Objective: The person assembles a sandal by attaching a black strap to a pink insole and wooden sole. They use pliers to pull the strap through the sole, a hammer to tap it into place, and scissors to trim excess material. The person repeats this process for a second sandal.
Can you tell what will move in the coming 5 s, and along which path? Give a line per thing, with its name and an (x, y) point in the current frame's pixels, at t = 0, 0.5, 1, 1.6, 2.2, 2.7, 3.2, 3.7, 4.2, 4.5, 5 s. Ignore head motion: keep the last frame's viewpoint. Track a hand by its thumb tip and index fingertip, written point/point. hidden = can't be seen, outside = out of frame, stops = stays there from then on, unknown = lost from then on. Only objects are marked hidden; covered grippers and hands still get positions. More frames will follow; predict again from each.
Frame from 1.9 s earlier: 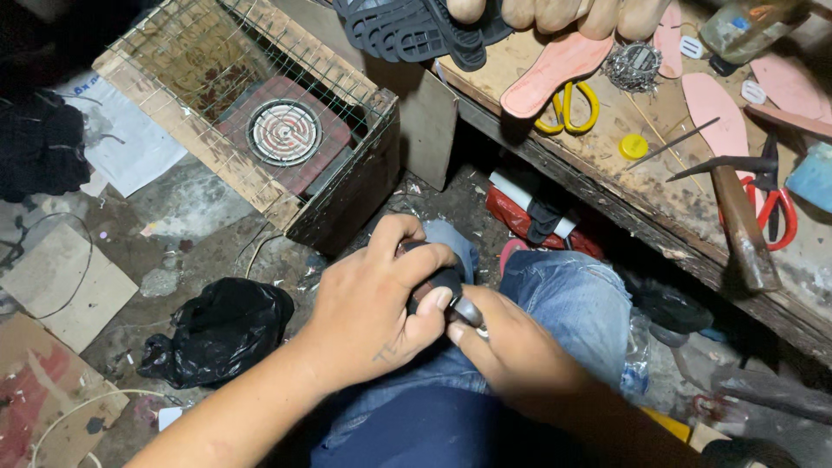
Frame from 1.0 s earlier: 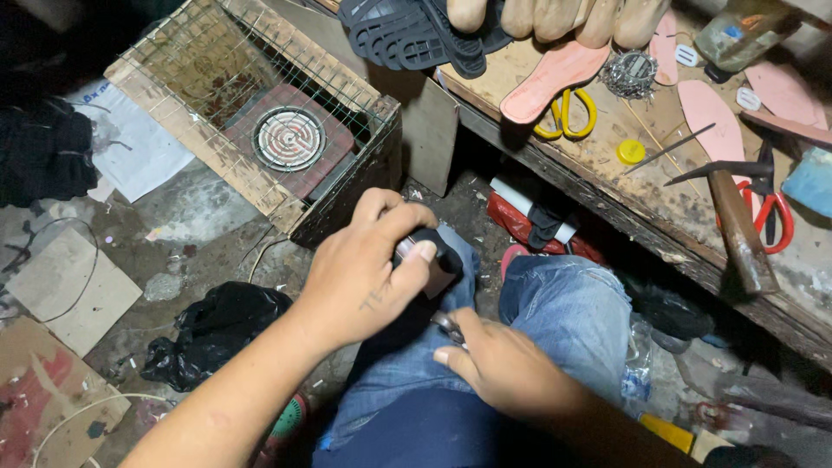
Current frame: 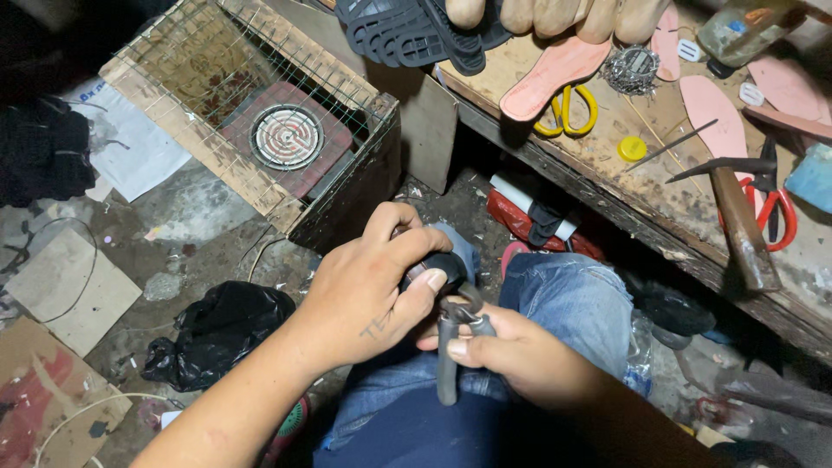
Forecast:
black shoe with pink insole on wooden last: (439, 270) (444, 283) (447, 279) (437, 290) (437, 282) (428, 284) (468, 265) (490, 279) (498, 275) stops
metal pincers with grey handles: (460, 338) (492, 326) (493, 333) (471, 326) (456, 318) (442, 317) (467, 306) (453, 317) (479, 335) (488, 331) (468, 324)
left hand: (436, 284)/(442, 249) (452, 304)/(457, 266) (461, 312)/(466, 272) (442, 312)/(450, 272) (436, 309)/(440, 271) (423, 317)/(426, 274) (432, 294)/(440, 258) (435, 300)/(449, 270) (444, 298)/(453, 268) (445, 300)/(454, 268) (443, 306)/(454, 272)
right hand: (463, 352)/(435, 329) (469, 337)/(460, 328) (484, 353)/(490, 318) (458, 334)/(469, 322) (451, 331)/(461, 316) (433, 333)/(445, 324) (455, 337)/(475, 307) (461, 344)/(474, 329) (471, 344)/(454, 327) (475, 342)/(469, 334) (477, 342)/(483, 308)

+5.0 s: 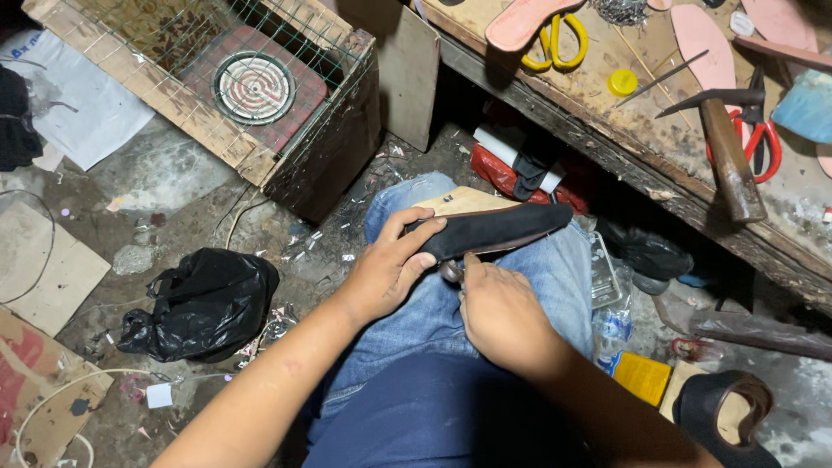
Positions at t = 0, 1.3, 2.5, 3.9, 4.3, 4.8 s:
black shoe with pink insole on wooden last: (486, 226) (493, 225) (495, 223) (491, 234) (498, 235) (502, 235)
hammer with wooden handle: (725, 147) (725, 147) (725, 147) (573, 230) (518, 249) (581, 287)
left hand: (431, 258)/(441, 223) (440, 256)/(446, 216) (437, 254)/(437, 209) (448, 266)/(442, 197) (450, 267)/(447, 204) (454, 265)/(453, 203)
right hand: (466, 294)/(472, 260) (466, 291)/(476, 284) (448, 286)/(465, 276) (574, 277)/(569, 266) (520, 291)/(530, 271) (519, 292)/(541, 280)

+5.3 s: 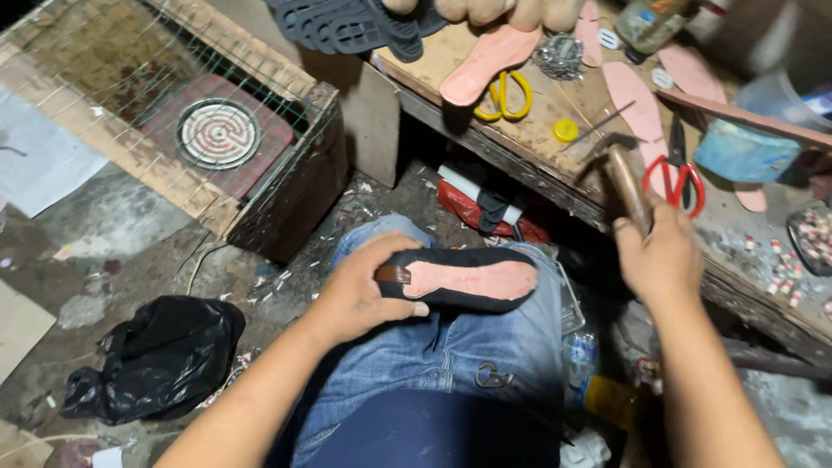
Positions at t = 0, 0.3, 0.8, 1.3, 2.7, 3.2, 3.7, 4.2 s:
black shoe with pink insole on wooden last: (458, 278) (402, 294) (457, 307) (461, 310) (504, 270) (509, 270) (506, 273) (496, 297)
metal pincers with grey handles: (514, 387) (514, 387) (514, 387) (505, 394) (534, 296) (537, 293) (536, 294) (533, 315)
hammer with wooden handle: (628, 186) (659, 190) (661, 198) stops
left hand: (418, 314)/(414, 245) (395, 271)/(401, 209) (484, 286)/(495, 238) (491, 287)/(501, 237) (513, 293)/(528, 253) (516, 292)/(525, 258) (519, 291)/(525, 265) (497, 318)/(504, 263)
right hand: (616, 223)/(645, 198) (642, 215)/(677, 185) (520, 278)/(525, 258) (480, 403)/(496, 366) (525, 314)/(536, 305) (523, 312)/(534, 308) (522, 309)/(534, 308) (515, 330)/(525, 312)

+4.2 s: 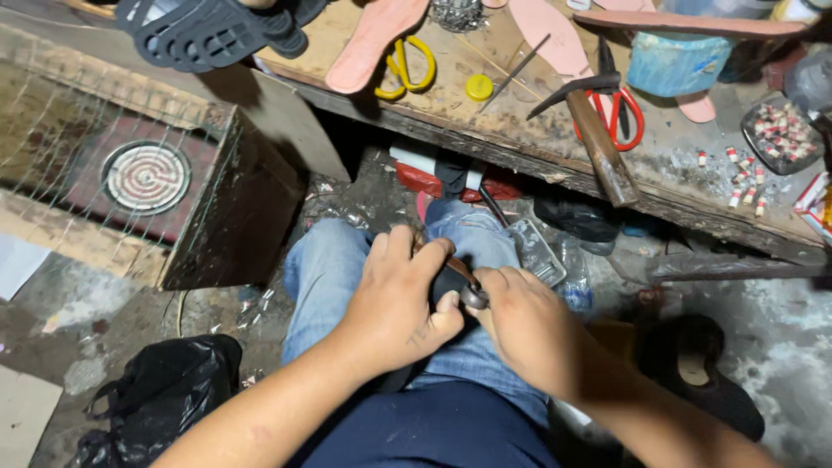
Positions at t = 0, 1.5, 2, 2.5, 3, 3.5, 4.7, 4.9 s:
black shoe with pink insole on wooden last: (446, 283) (437, 315) (389, 306) (393, 322) (386, 316) (377, 309) (318, 249) (310, 253)
metal pincers with grey handles: (477, 298) (465, 327) (459, 327) (488, 295) (488, 295) (485, 283) (459, 319) (446, 313)
left hand: (451, 304)/(447, 246) (439, 337)/(426, 280) (407, 332)/(397, 283) (409, 344)/(393, 278) (403, 335)/(382, 269) (394, 327)/(371, 260) (339, 275)/(319, 207) (333, 277)/(310, 212)
right hand: (479, 309)/(485, 288) (474, 345)/(478, 316) (460, 347)/(455, 326) (472, 317)/(453, 281) (508, 291)/(475, 251) (498, 279)/(474, 244) (458, 329)/(438, 308) (444, 309)/(431, 306)

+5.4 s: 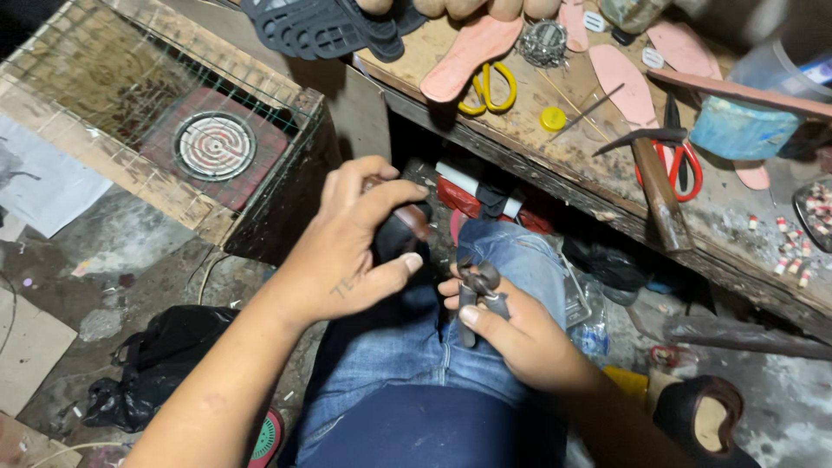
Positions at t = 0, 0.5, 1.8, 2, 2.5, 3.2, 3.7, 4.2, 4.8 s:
black shoe with pink insole on wooden last: (400, 234) (443, 233) (434, 262) (419, 249) (415, 260) (401, 239) (402, 241) (467, 254) (426, 271)
metal pincers with grey handles: (478, 299) (485, 266) (463, 303) (453, 295) (450, 292) (430, 278) (518, 369) (510, 375) (510, 375)
hammer with wooden handle: (657, 183) (657, 183) (657, 183) (657, 183) (657, 183) (657, 183) (657, 183) (653, 179) (717, 365)
left hand: (410, 263)/(414, 195) (457, 283)/(464, 208) (433, 279)/(439, 229) (423, 269)/(422, 213) (419, 276)/(409, 216) (411, 253)/(393, 196) (416, 259)/(401, 198) (475, 286)/(513, 223) (465, 310)/(469, 243)
right hand: (467, 312)/(452, 279) (490, 297)/(500, 250) (462, 317)/(470, 294) (446, 304)/(451, 274) (447, 307)/(449, 259) (423, 293)/(436, 275) (523, 377)/(519, 329) (633, 211)/(667, 188) (589, 346)/(582, 340)

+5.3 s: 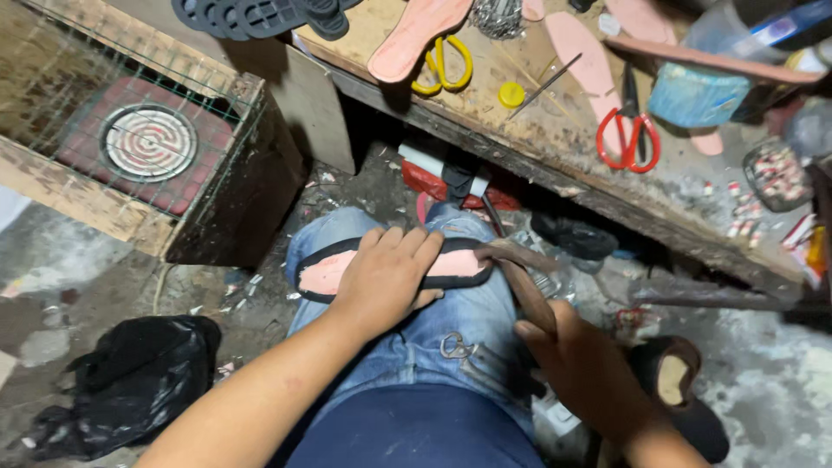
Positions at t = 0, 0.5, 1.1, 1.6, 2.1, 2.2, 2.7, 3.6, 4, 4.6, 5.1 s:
black shoe with pink insole on wooden last: (394, 266) (397, 269) (391, 248) (387, 249) (388, 250) (385, 250) (395, 258) (442, 242) (415, 263) (379, 263) (386, 260)
hammer with wooden handle: (528, 292) (574, 309) (534, 282) (514, 227) (577, 245) (495, 245) (593, 253) (581, 284) (502, 345) (516, 367) (521, 333)
left hand: (440, 298)/(441, 236) (440, 300)/(441, 238) (467, 269)/(432, 222) (462, 275)/(430, 227) (460, 281)/(430, 235) (461, 282)/(432, 235) (462, 285)/(439, 229) (424, 255)/(407, 178) (344, 197)/(369, 203) (362, 196)/(387, 219) (367, 194)/(391, 215)
right hand: (544, 333)/(556, 321) (528, 320)/(543, 313) (538, 308)/(541, 271) (537, 270)/(543, 222) (546, 280)/(559, 233) (526, 285)/(533, 239) (590, 310)/(600, 276) (558, 314)/(552, 290) (493, 323)/(484, 311) (512, 354)/(517, 298) (522, 331)/(537, 280)

